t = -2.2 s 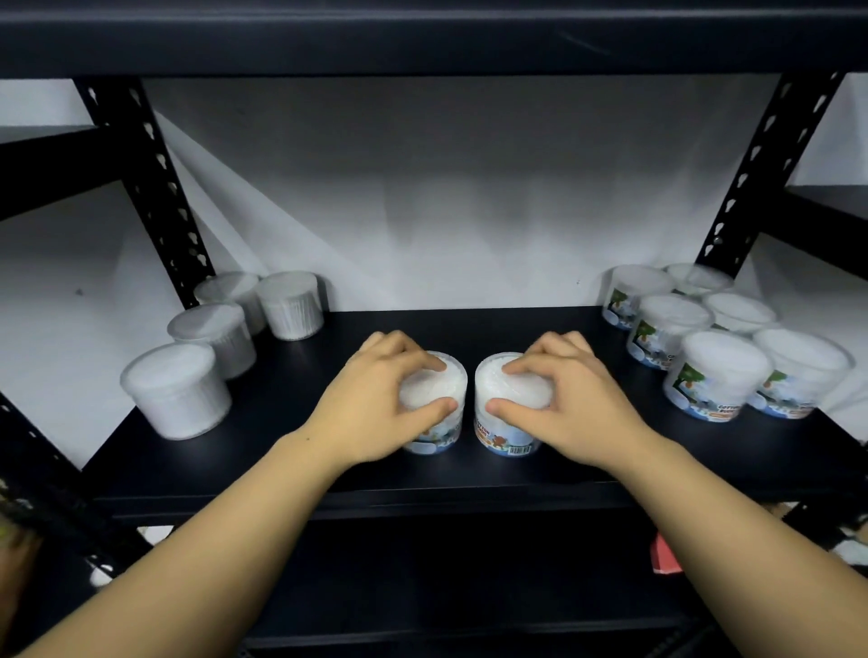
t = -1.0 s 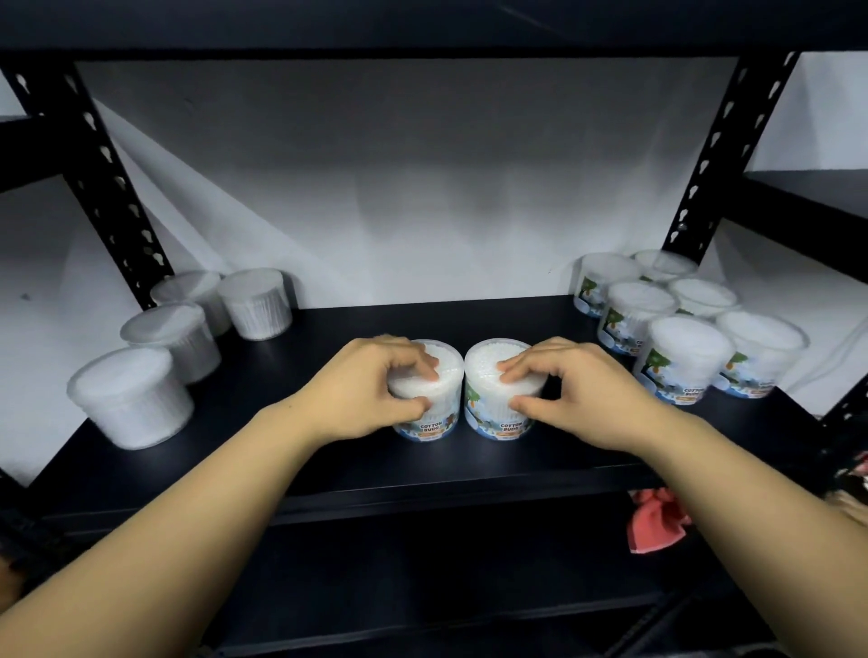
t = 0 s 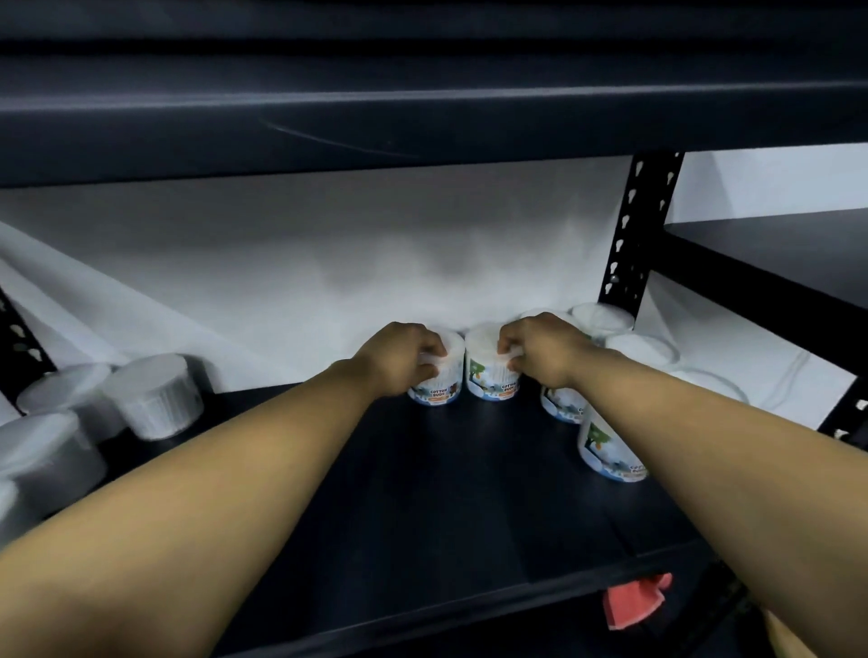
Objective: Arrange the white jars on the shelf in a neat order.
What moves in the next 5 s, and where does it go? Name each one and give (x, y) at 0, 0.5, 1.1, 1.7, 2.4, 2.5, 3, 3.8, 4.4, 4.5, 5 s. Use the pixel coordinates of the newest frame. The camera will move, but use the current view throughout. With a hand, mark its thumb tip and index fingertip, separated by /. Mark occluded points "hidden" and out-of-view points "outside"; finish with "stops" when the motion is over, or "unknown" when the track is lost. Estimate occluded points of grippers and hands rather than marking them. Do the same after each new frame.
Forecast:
white jar with printed label: (11, 513) (11, 513) (11, 513) (11, 513) (11, 513) outside outside (193, 524) (277, 523) (282, 519) (263, 521)
white jar with printed label: (47, 459) (47, 459) (47, 459) (47, 459) (47, 459) (47, 459) (48, 464) (286, 466) (356, 489) (357, 489) (382, 512)
left hand: (433, 369)/(440, 351) (436, 360)/(444, 342) (436, 360)/(444, 342) (388, 378)/(386, 343) (22, 478)/(3, 436) outside outside (186, 504)/(196, 476) (311, 521)/(308, 471) (318, 529)/(310, 469) (216, 564)/(260, 518)
right hand: (511, 364)/(501, 354) (516, 354)/(505, 346) (507, 356)/(498, 345) (467, 351)/(461, 341) (136, 451)/(135, 425) (97, 467)/(93, 435) (73, 491)/(51, 445) (312, 520)/(295, 454) (348, 522)/(358, 461) (321, 533)/(341, 460) (400, 550)/(377, 511)

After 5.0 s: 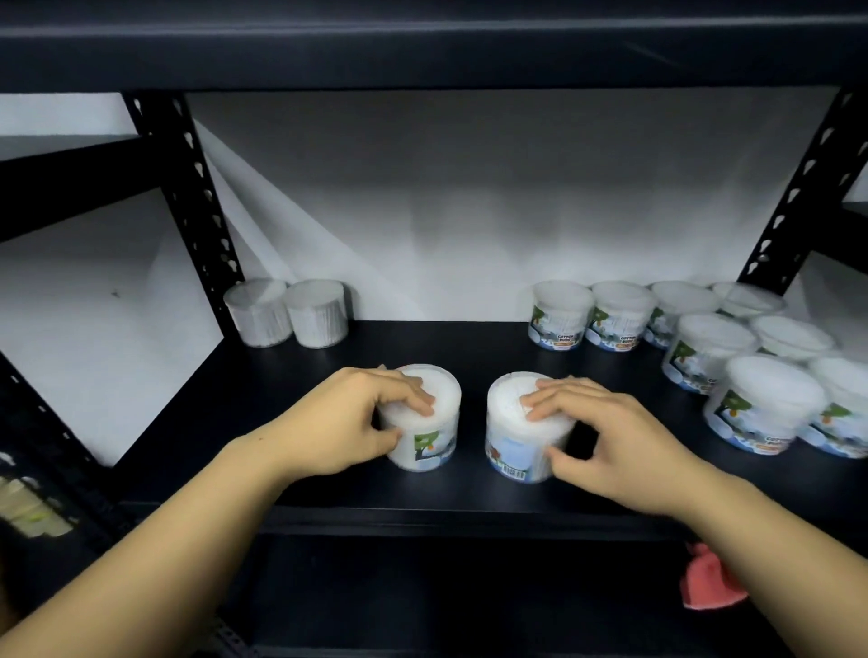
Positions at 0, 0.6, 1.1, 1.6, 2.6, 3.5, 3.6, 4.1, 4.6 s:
white jar with printed label: (422, 417) (435, 418) (450, 417) (506, 400) (586, 352) stops
white jar with printed label: (526, 426) (528, 423) (531, 423) (577, 403) (641, 353) stops
left hand: (395, 437)/(431, 408) (438, 437)/(457, 406) (464, 430)/(469, 401) (509, 413)/(520, 386) (588, 354)/(595, 333) (579, 324)/(561, 299) (582, 329)/(569, 304) (579, 335)/(566, 313) (585, 324)/(565, 302)
right hand: (545, 457)/(529, 421) (524, 444)/(513, 420) (507, 437)/(513, 408) (580, 424)/(566, 391) (646, 360)/(631, 334) (633, 324)/(626, 300) (632, 328)/(629, 303) (629, 334)/(623, 312) (637, 315)/(634, 297)

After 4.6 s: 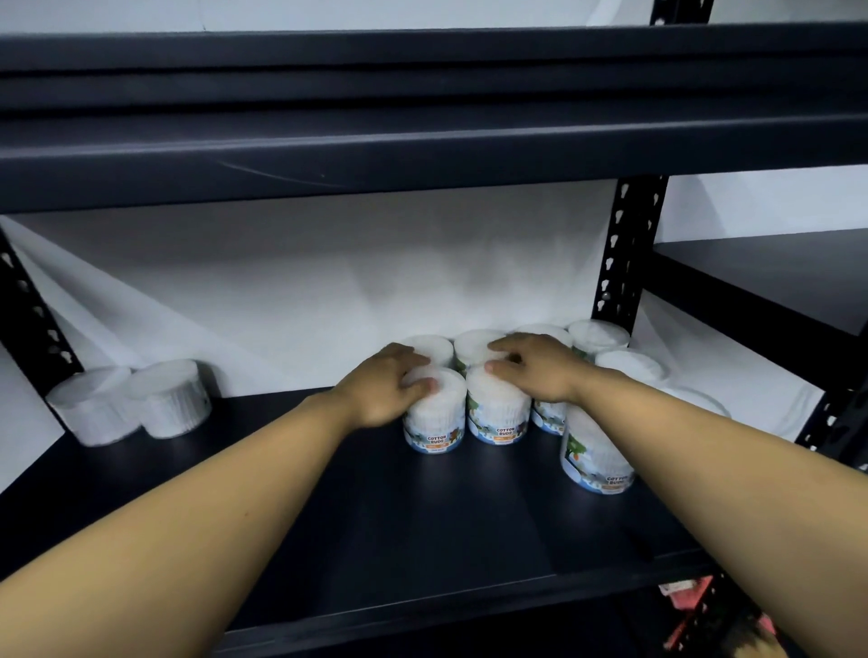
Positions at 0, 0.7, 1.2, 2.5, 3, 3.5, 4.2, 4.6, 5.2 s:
white jar with printed label: (94, 406) (94, 406) (94, 406) (94, 406) (94, 406) (94, 406) (94, 406) (90, 406) (121, 424)
white jar with printed label: (170, 397) (170, 397) (170, 397) (170, 397) (170, 397) (170, 397) (170, 397) (171, 397) (194, 413)
left hand: (435, 383)/(424, 359) (429, 402)/(423, 370) (429, 408)/(424, 377) (433, 409)/(427, 378) (431, 409)/(425, 378) (431, 408)/(424, 376) (250, 440)/(239, 398) (122, 434)/(86, 383) (112, 455)/(96, 413)
right hand: (486, 366)/(490, 347) (494, 384)/(501, 360) (528, 360)/(569, 384) (562, 339)/(572, 354) (586, 368)/(599, 350) (583, 398)/(601, 383) (318, 408)/(341, 381) (142, 437)/(158, 376) (148, 448)/(159, 403)

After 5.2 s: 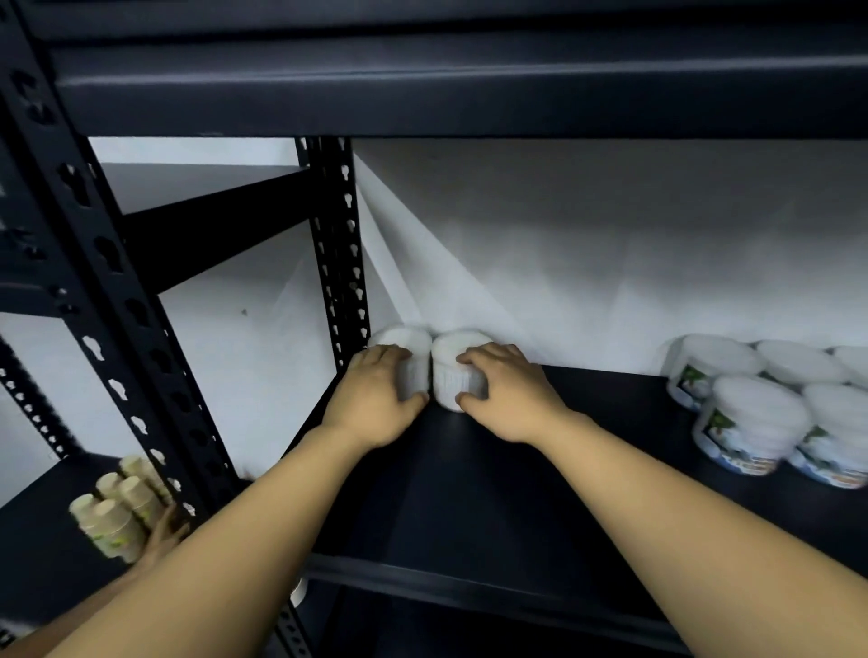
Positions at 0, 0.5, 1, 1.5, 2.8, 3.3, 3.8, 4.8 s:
white jar with printed label: (403, 364) (510, 457) (595, 509) (631, 530) (679, 535) (815, 541) (844, 509) (850, 508)
white jar with printed label: (461, 368) (595, 476) (700, 546) (744, 559) (784, 550) outside outside outside
left hand: (426, 394)/(405, 351) (550, 532)/(525, 458) (638, 563)/(621, 495) (632, 566)/(624, 531) (682, 565)/(702, 521) (829, 570)/(830, 522) (860, 530)/(849, 490) (863, 528)/(847, 487)
right hand: (460, 395)/(459, 353) (619, 532)/(606, 473) (681, 569)/(757, 566) (809, 606)/(764, 551) (828, 593)/(807, 547) outside outside outside

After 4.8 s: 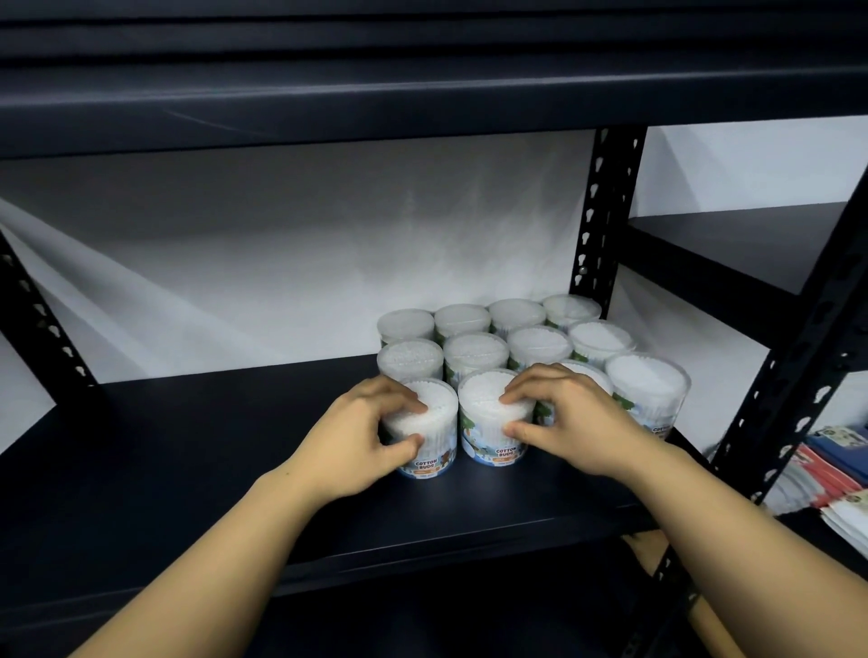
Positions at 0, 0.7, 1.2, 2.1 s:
left hand: (417, 440)/(423, 412) (421, 436)/(424, 410) (421, 437)/(425, 410) (356, 480)/(356, 420)
right hand: (505, 431)/(501, 402) (529, 435)/(546, 380) (634, 342)/(610, 361) (487, 466)/(492, 418)

